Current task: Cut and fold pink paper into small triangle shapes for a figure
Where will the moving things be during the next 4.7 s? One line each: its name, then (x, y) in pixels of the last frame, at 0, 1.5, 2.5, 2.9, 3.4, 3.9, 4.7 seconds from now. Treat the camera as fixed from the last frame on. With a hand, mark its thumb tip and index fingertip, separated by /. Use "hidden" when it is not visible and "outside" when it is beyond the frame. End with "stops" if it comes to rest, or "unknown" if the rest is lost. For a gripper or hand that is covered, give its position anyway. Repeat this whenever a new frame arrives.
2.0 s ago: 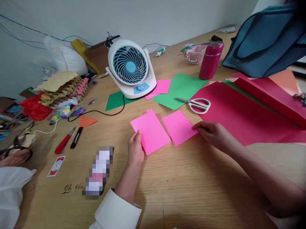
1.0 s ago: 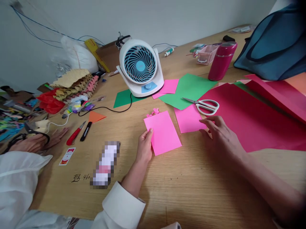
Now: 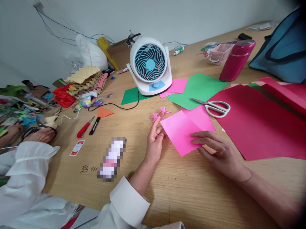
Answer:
larger pink paper sheet: (182, 132) (180, 137) (179, 149) (178, 159) (180, 159) (181, 156) (183, 153)
left hand: (167, 131)/(160, 116) (157, 125)/(156, 119) (172, 138)/(176, 127) (177, 142)/(176, 144) (174, 142)/(179, 142) (173, 145)/(182, 149) (185, 148)/(180, 150)
right hand: (200, 146)/(192, 143) (200, 152)/(195, 151) (194, 157)/(189, 157) (193, 162)/(186, 161) (196, 161)/(188, 159) (194, 160)/(190, 158) (195, 151)/(196, 150)

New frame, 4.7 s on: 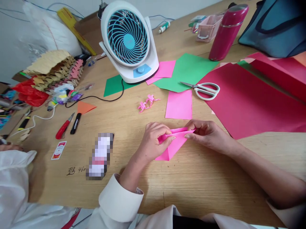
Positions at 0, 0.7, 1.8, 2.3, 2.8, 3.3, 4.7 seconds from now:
larger pink paper sheet: (173, 142) (173, 138) (173, 137) (173, 136) (173, 137) (170, 136) (168, 146)
left hand: (175, 136)/(171, 139) (170, 134)/(169, 136) (171, 134)/(170, 137) (170, 134)/(170, 136) (170, 134)/(169, 136) (166, 130)/(165, 133) (164, 140)/(170, 137)
right hand: (185, 137)/(187, 136) (187, 129)/(187, 129) (190, 124)/(189, 125) (190, 123)/(189, 125) (190, 123)/(189, 126) (189, 123)/(190, 126) (191, 140)/(179, 141)

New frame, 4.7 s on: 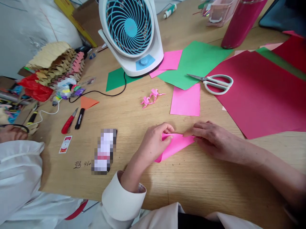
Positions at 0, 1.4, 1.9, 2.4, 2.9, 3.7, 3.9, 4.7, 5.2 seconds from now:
left hand: (169, 137)/(175, 135) (192, 168)/(190, 141) (192, 169)/(189, 141) (193, 170)/(190, 141) (194, 170)/(191, 141) (200, 179)/(192, 143) (201, 180)/(192, 143) (202, 179)/(192, 142) (203, 179)/(192, 142)
right hand: (198, 138)/(185, 140) (211, 156)/(197, 146) (210, 154)/(197, 142) (211, 154)/(196, 142) (212, 153)/(198, 144) (212, 154)/(198, 144) (214, 154)/(199, 144) (213, 154)/(199, 145) (213, 156)/(197, 146)

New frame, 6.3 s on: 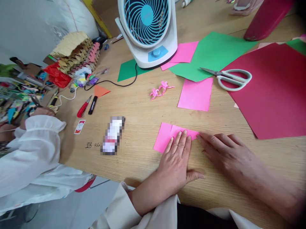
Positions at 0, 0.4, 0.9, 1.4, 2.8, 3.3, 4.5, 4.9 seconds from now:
larger pink paper sheet: (172, 135) (173, 136) (174, 136) (176, 135) (205, 123) (192, 114) (185, 114) (173, 110)
left hand: (207, 179)/(190, 138) (187, 179)/(174, 144) (183, 181)/(170, 146) (172, 145)/(162, 134) (191, 121)/(183, 128) (190, 126)/(184, 132) (175, 113)/(172, 118) (165, 108)/(164, 111)
right hand: (210, 151)/(199, 142) (205, 152)/(197, 139) (206, 149)/(202, 134) (205, 150)/(203, 134) unknown

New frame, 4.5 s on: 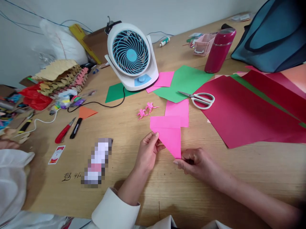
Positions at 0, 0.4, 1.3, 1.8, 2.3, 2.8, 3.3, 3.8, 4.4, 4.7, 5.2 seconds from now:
larger pink paper sheet: (169, 132) (159, 130) (166, 141) (162, 140) (150, 128) (148, 128) (152, 131) stops
white-handled scissors: (197, 99) (197, 99) (197, 99) (197, 99) (188, 136) (189, 148) stops
left hand: (160, 133)/(159, 137) (152, 129)/(151, 131) (159, 134)/(160, 133) (156, 133)/(158, 128) (147, 129)/(141, 118) (146, 131)/(140, 117) (150, 133)/(144, 118) stops

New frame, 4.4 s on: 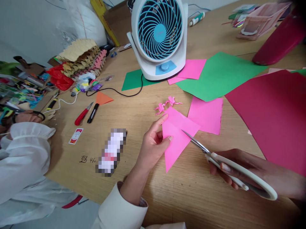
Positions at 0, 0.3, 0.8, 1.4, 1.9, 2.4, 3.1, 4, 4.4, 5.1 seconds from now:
larger pink paper sheet: (177, 134) (177, 134) (177, 135) (176, 135) (176, 136) (176, 135) (178, 137) (181, 139) (181, 140) (184, 142)
left hand: (175, 136)/(168, 115) (175, 137)/(168, 116) (174, 138)/(167, 115) (174, 138)/(166, 115) (174, 138)/(166, 115) (173, 137)/(166, 115) (175, 140)/(168, 116) (179, 141)/(171, 118) (179, 141)/(171, 118) (183, 145)/(174, 121)
right hand: (217, 166)/(211, 170) (218, 166)/(212, 171) (217, 168)/(212, 172) (217, 168)/(212, 170) (215, 167)/(211, 168) (214, 167)/(213, 170) (214, 167)/(215, 175) (212, 165)/(214, 175) stops

